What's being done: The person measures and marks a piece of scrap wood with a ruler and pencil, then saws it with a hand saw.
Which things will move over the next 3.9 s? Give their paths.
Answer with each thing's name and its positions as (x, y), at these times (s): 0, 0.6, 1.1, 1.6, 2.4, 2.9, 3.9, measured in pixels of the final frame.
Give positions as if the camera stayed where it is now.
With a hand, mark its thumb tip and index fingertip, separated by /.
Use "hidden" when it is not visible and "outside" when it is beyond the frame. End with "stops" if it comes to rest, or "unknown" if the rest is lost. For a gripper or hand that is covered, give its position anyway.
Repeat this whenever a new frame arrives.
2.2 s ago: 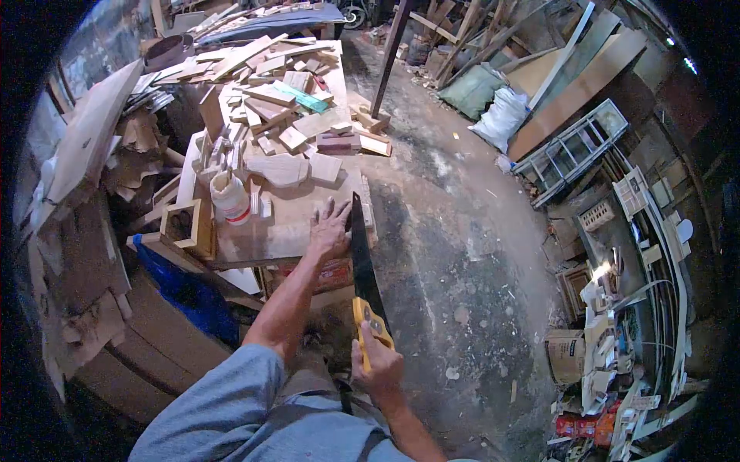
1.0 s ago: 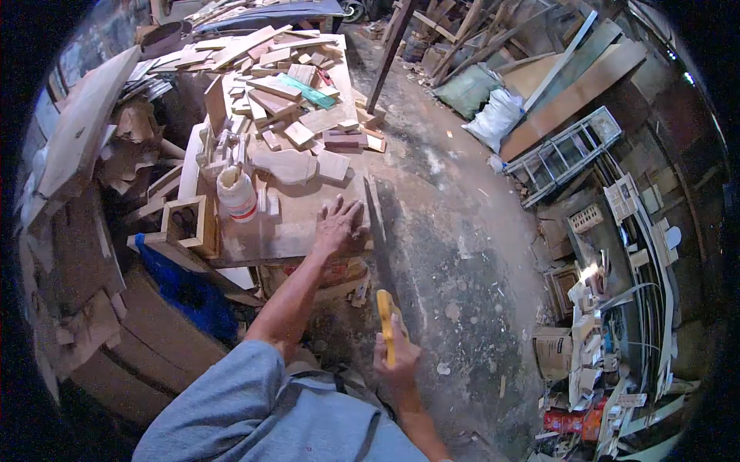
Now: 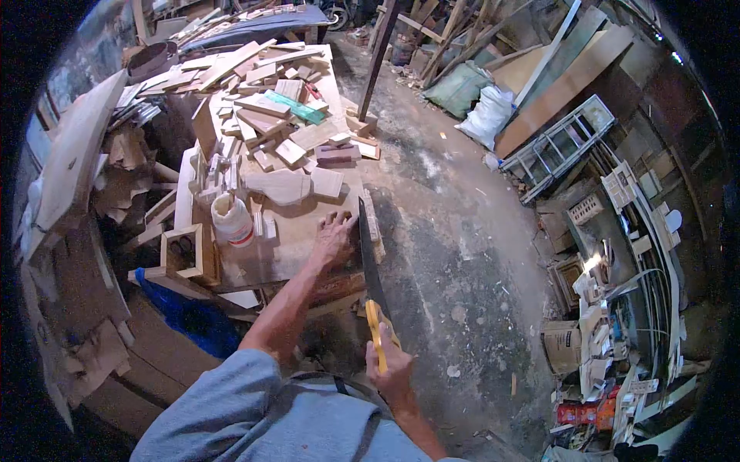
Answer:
hand saw with yellow handle: (372, 283) (375, 287) (375, 286) (370, 282) (370, 273) (368, 262) (361, 254)
right hand: (371, 344)/(384, 323) (376, 346)/(389, 325) (381, 341)/(391, 322) (368, 338)/(380, 317) (370, 332)/(381, 310) (368, 322)/(380, 300) (358, 315)/(369, 291)

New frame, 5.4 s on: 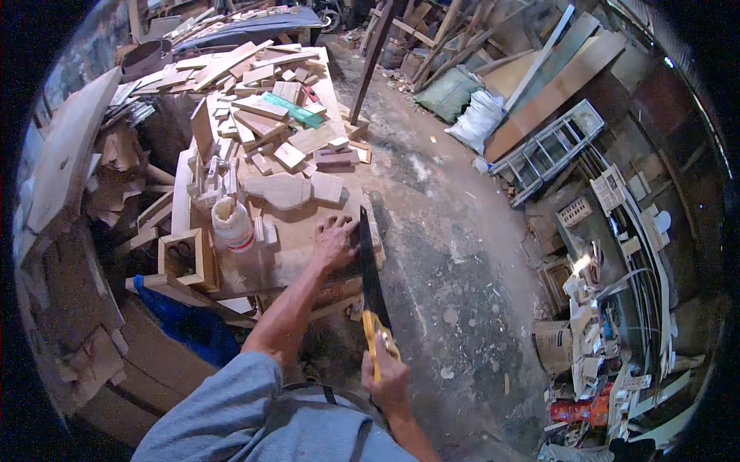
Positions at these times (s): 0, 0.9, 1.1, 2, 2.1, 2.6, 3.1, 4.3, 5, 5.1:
hand saw with yellow handle: (372, 293) (366, 261) (367, 276) (368, 289) (364, 266) (366, 287) (423, 286) (374, 297) (378, 281) (382, 298)
left hand: (356, 249)/(357, 222) (354, 253)/(355, 225) (354, 250)/(355, 222) (349, 252)/(356, 224) (351, 248)/(356, 223) (351, 242)/(347, 217) (357, 250)/(351, 222) (348, 227)/(345, 228) (358, 221)/(359, 221) (356, 221)/(357, 220)
right hand: (368, 349)/(378, 329) (362, 320)/(372, 299) (361, 328)/(373, 307) (357, 338)/(369, 317) (353, 323)/(365, 301) (354, 337)/(365, 315) (424, 342)/(439, 324) (380, 351)/(390, 333) (385, 337)/(393, 320) (391, 356)/(399, 337)

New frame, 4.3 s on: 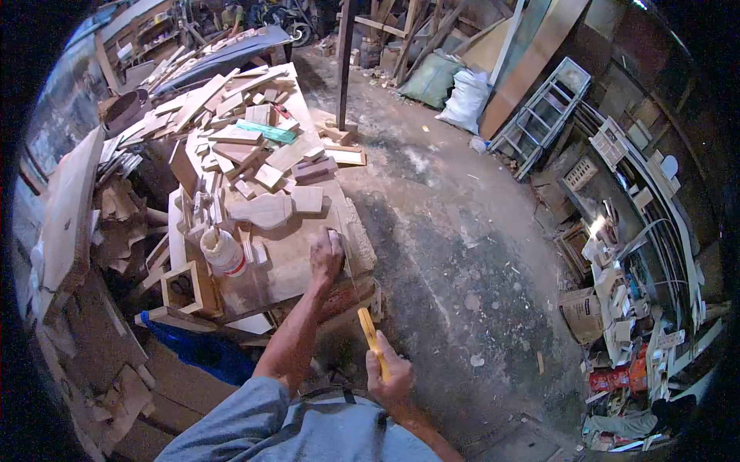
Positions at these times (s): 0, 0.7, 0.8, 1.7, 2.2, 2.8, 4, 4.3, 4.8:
hand saw with yellow handle: (357, 299) (360, 283) (364, 299) (357, 277) (349, 273) (356, 288) (346, 258) (346, 259) (347, 252)
right hand: (370, 353)/(380, 333) (374, 339)/(382, 320) (380, 357)/(388, 336) (375, 332)/(382, 314) (357, 331)/(368, 311) (368, 352)/(379, 329) (356, 316)/(365, 295) (356, 318)/(365, 300) (353, 310)/(361, 291)

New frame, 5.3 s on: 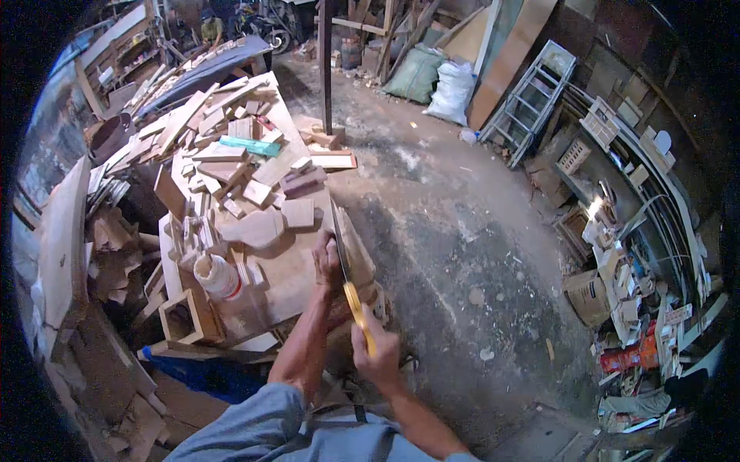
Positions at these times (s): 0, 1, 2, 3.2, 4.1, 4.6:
hand saw with yellow handle: (345, 270) (371, 275) (361, 298) (358, 304) (346, 297) (344, 296)
small scrap wood block: (334, 245) (337, 246) (338, 250) (335, 262) stops
left hand: (331, 241)/(338, 241) (332, 243)/(335, 240) (331, 239)/(334, 237) (326, 254)/(328, 250) (330, 258)/(333, 256) (332, 260)/(335, 258)
right hand: (357, 329)/(365, 308) (392, 329)/(398, 310) (377, 352)/(384, 331) (377, 359)/(383, 336) (367, 354)/(374, 334) (365, 354)/(372, 332)

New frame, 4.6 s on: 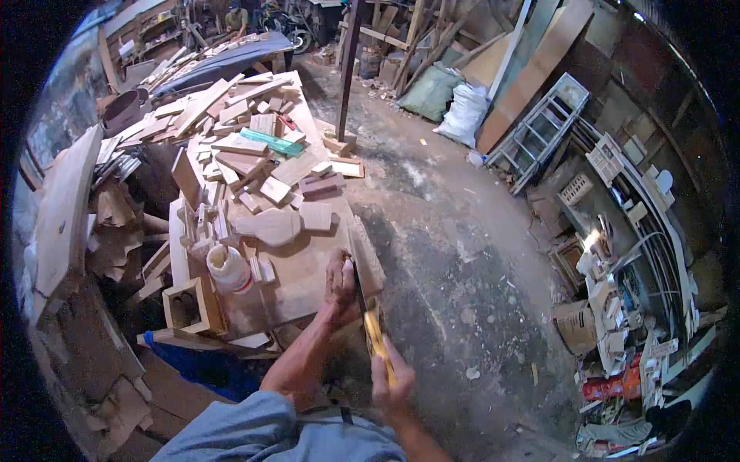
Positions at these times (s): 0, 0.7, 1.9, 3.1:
hand saw with yellow handle: (362, 301) (367, 313) (362, 300) (361, 281)
right hand: (378, 358)/(385, 338) (376, 366)/(387, 342) (367, 358)/(378, 334) (365, 334)/(374, 316)

